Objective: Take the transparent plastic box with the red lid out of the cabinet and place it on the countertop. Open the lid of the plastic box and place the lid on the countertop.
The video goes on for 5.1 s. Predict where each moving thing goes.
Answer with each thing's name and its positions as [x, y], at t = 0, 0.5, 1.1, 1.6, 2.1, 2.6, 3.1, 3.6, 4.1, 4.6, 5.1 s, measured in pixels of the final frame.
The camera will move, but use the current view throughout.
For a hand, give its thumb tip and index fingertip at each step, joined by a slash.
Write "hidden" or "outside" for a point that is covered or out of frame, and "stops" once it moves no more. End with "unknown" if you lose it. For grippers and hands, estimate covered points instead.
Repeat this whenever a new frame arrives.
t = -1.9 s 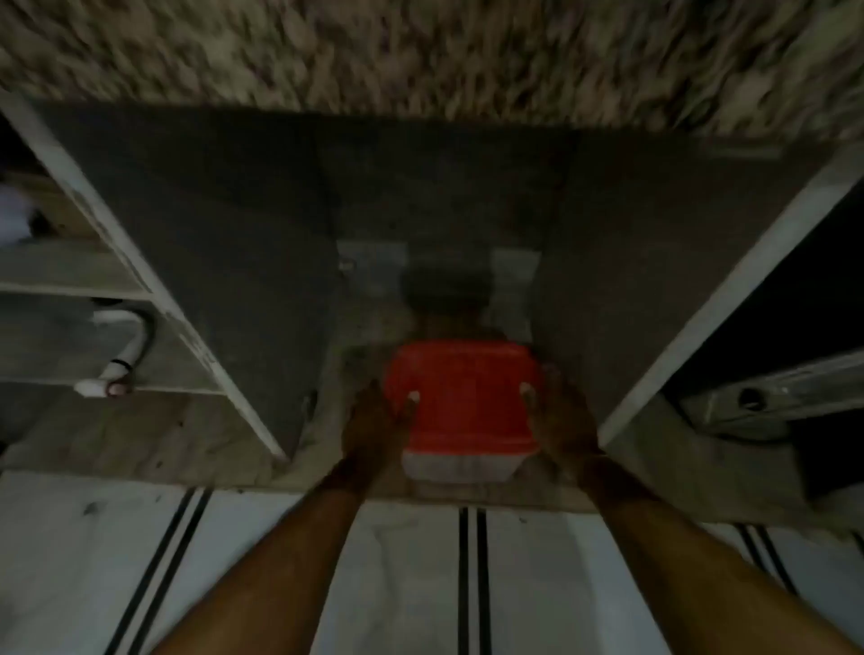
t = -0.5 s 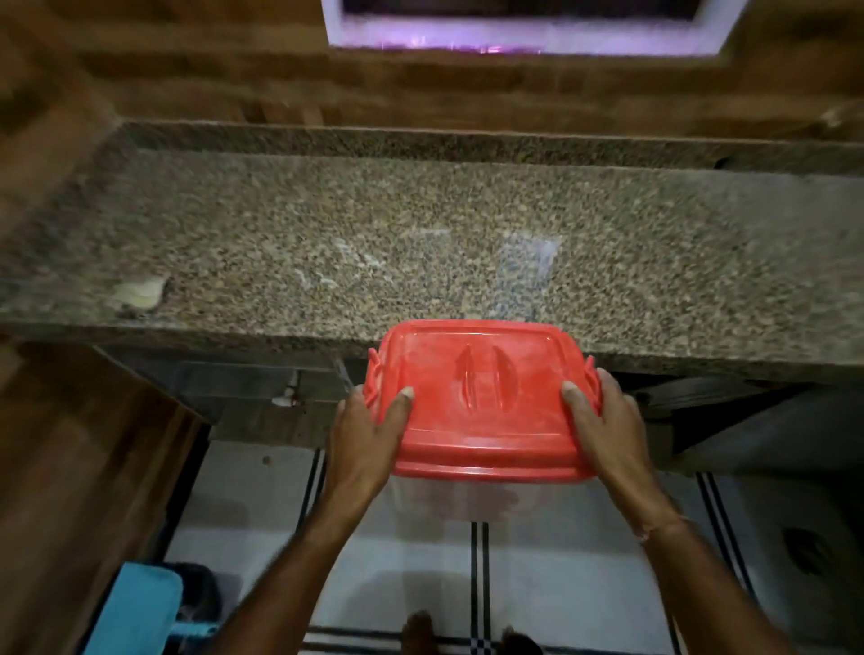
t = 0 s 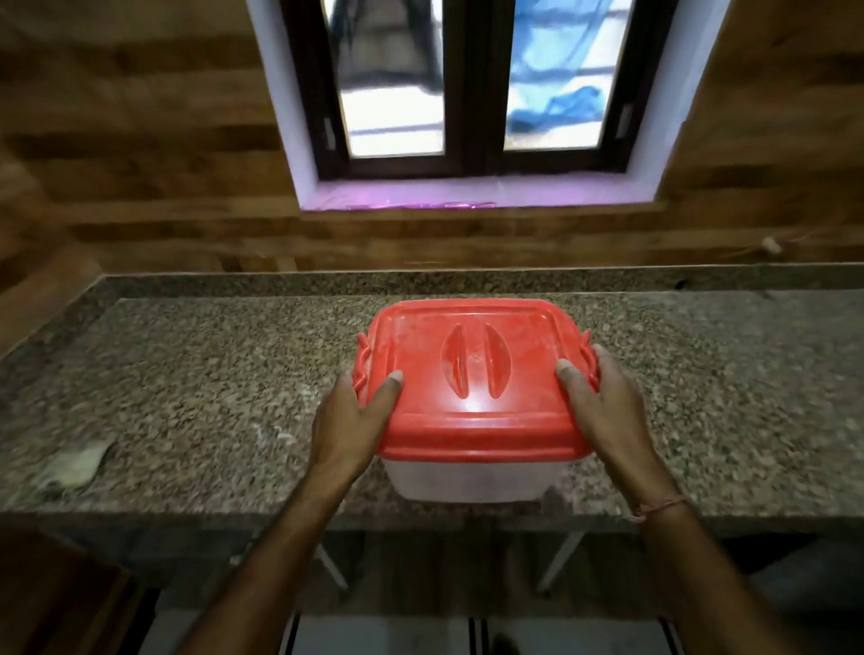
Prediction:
transparent plastic box: [475, 452] [476, 350] [459, 333] stops
red plastic lid: [477, 375] [468, 306] [462, 321] [455, 300] [476, 259] [647, 318] [599, 380] [597, 377] [608, 346] hidden hidden
left hand: [398, 369]/[373, 367] [408, 280]/[398, 310] [374, 309]/[388, 328] [399, 275]/[374, 275] [421, 239]/[390, 231] [580, 290]/[544, 264] [586, 305]/[552, 277] [589, 301]/[551, 276] [434, 280]/[396, 254] [109, 209]/[57, 173] outside
right hand: [565, 357]/[581, 340] [539, 279]/[543, 291] [535, 314]/[530, 324] [524, 268]/[520, 275] [537, 245]/[552, 238] [704, 309]/[710, 302] [651, 376]/[661, 368] [642, 366]/[655, 355] [510, 251]/[509, 235] [202, 171]/[204, 152] outside

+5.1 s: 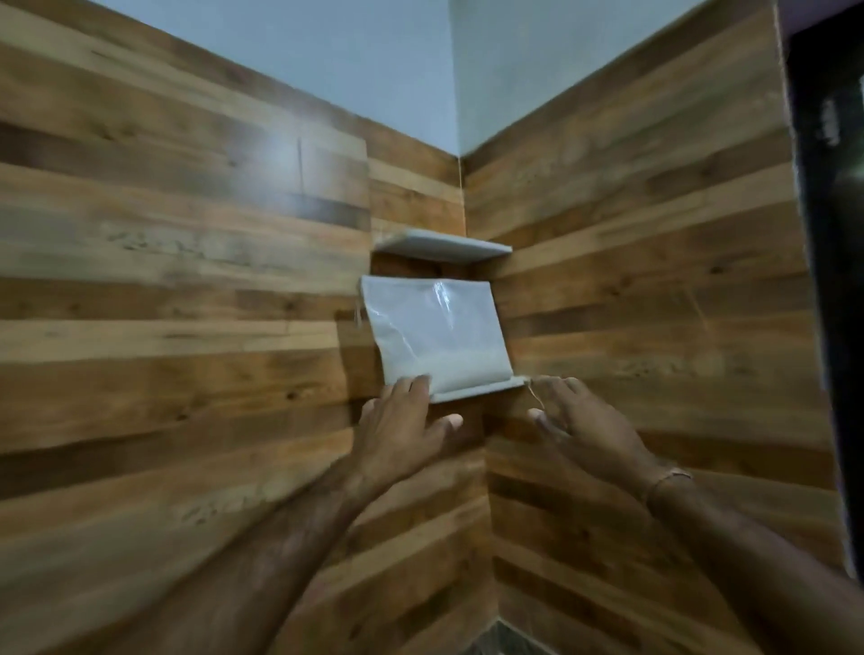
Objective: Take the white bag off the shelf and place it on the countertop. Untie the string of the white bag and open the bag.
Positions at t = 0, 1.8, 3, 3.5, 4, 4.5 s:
white zip bag: [439, 335] [618, 653] outside outside outside outside
left hand: [457, 413]/[429, 373] [548, 506]/[498, 496] outside outside outside outside
right hand: [530, 410]/[534, 378] [734, 518]/[738, 536] outside outside outside outside

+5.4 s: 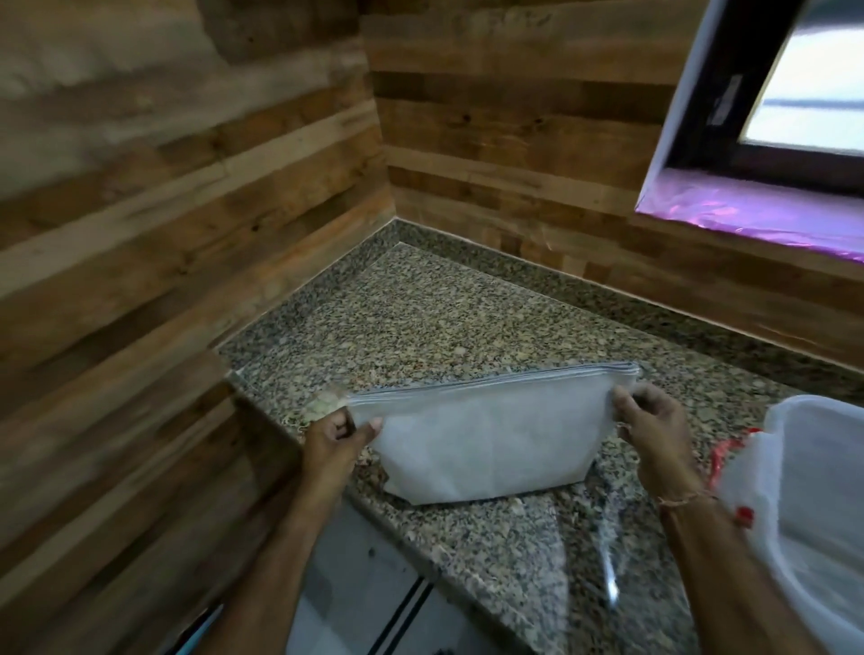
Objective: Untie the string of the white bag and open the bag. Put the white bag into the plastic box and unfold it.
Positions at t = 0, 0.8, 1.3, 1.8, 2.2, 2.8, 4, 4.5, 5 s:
white zip bag: [489, 435] [487, 436] [485, 448] [490, 464] [496, 475] [488, 472] outside outside outside
left hand: [382, 421]/[377, 421] [377, 422]/[379, 430] [357, 419]/[381, 429] [386, 433]/[401, 451] [417, 470]/[420, 471] [421, 459]/[423, 460] outside outside/[814, 415] [838, 432]/[844, 403]
right hand: [613, 389]/[614, 397] [613, 410]/[611, 423] [608, 385]/[599, 406] [611, 442]/[592, 428] [548, 442]/[585, 460] [548, 449]/[559, 453] outside outside outside

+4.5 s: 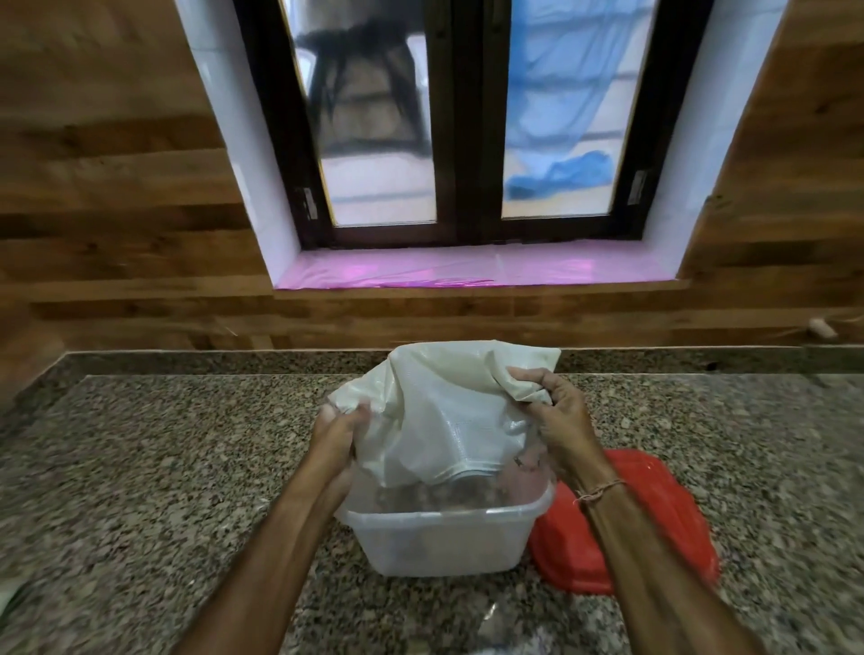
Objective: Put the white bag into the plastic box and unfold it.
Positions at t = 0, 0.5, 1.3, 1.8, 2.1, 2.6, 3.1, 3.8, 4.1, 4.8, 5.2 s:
white zip bag: [443, 409] [442, 410] [438, 407] [435, 415] [446, 416] [450, 405] [449, 407] [460, 422] [458, 418] [446, 426] [442, 419]
left hand: [373, 391]/[364, 392] [366, 398]/[360, 379] [355, 380]/[354, 378] [371, 397]/[365, 398] [369, 404]/[366, 408] [358, 370]/[352, 376] [363, 348]/[355, 352] [473, 370]/[461, 358] [434, 352]/[430, 359] [484, 308]/[473, 319] [459, 297]/[447, 316]
right hand: [509, 399]/[509, 377] [537, 370]/[507, 381] [517, 368]/[489, 376] [444, 430]/[485, 387] [511, 366]/[536, 361] [555, 347]/[559, 337] [558, 329]/[559, 333] [537, 337]/[540, 340] [533, 390]/[534, 364] [510, 424]/[519, 419] [510, 437]/[531, 449]

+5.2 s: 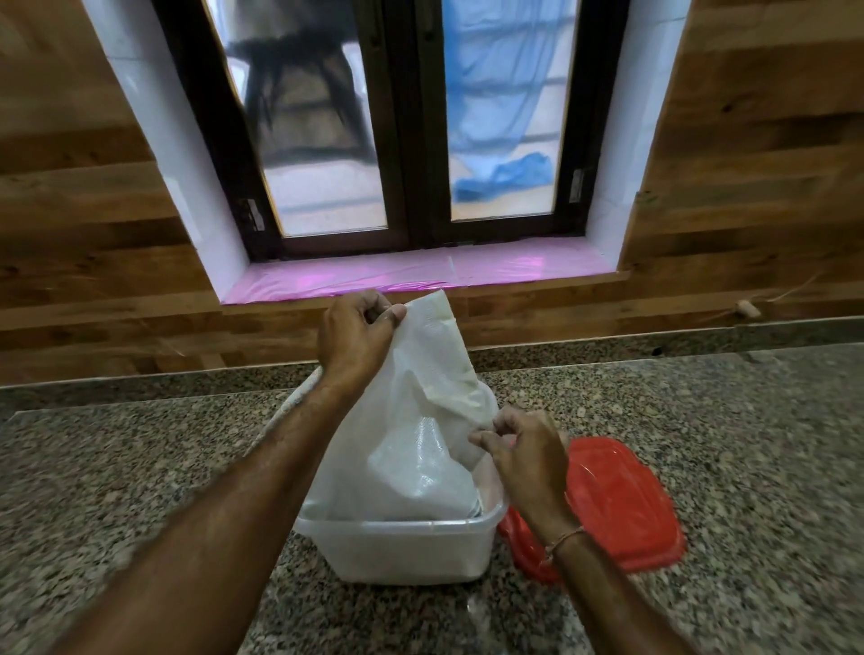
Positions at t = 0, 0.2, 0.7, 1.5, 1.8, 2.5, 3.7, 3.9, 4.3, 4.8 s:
white zip bag: [398, 425] [404, 426] [392, 435] [383, 446] [368, 447] [369, 442] [363, 440] [373, 439] [372, 435] [374, 416]
left hand: [406, 303]/[396, 322] [431, 314]/[416, 332] [438, 322]/[427, 340] [336, 431]/[321, 430] [329, 392]/[345, 395] [340, 408]/[260, 375] [300, 354]/[290, 362] [314, 353]/[308, 361] [322, 397]/[322, 394] [303, 388]/[300, 385]
right hand: [468, 437]/[488, 447] [466, 417]/[496, 374] [421, 391]/[433, 387] [451, 381]/[448, 393] [399, 375]/[398, 341] [351, 371]/[377, 382] [366, 387]/[391, 381] [425, 375]/[444, 375] [441, 388]/[454, 359] [488, 354]/[485, 326]

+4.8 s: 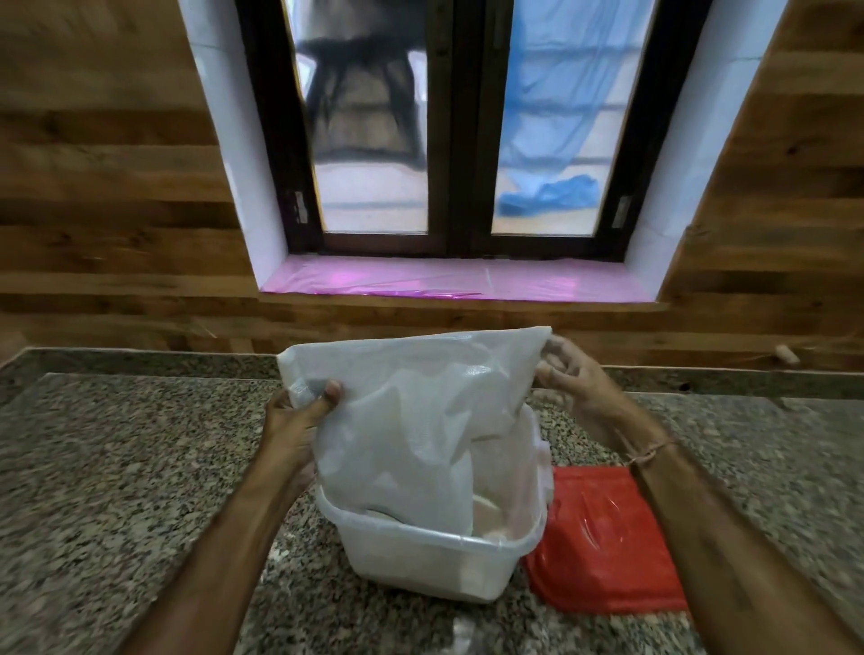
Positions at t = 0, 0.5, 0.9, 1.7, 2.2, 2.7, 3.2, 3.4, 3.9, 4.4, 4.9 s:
white zip bag: [409, 419] [426, 413] [421, 415] [425, 409] [430, 398] [428, 400] [435, 405] [441, 408] [449, 413] [437, 395] [439, 369]
left hand: [344, 382]/[340, 379] [326, 380]/[327, 390] [339, 396]/[333, 395] [336, 415]/[333, 404] [338, 415]/[330, 402] [340, 404]/[326, 384] [352, 421]/[337, 407] [349, 412]/[333, 397] [358, 426]/[341, 401] [341, 443]/[334, 437] [336, 415]/[326, 415]
right hand: [530, 370]/[527, 341] [535, 364]/[543, 369] [512, 414]/[511, 401] [505, 440]/[503, 421] [521, 395]/[525, 383] [483, 436]/[495, 410] [512, 410]/[510, 387] [524, 425]/[519, 409] [530, 419]/[531, 421] [525, 405]/[524, 392] [541, 394]/[540, 379]

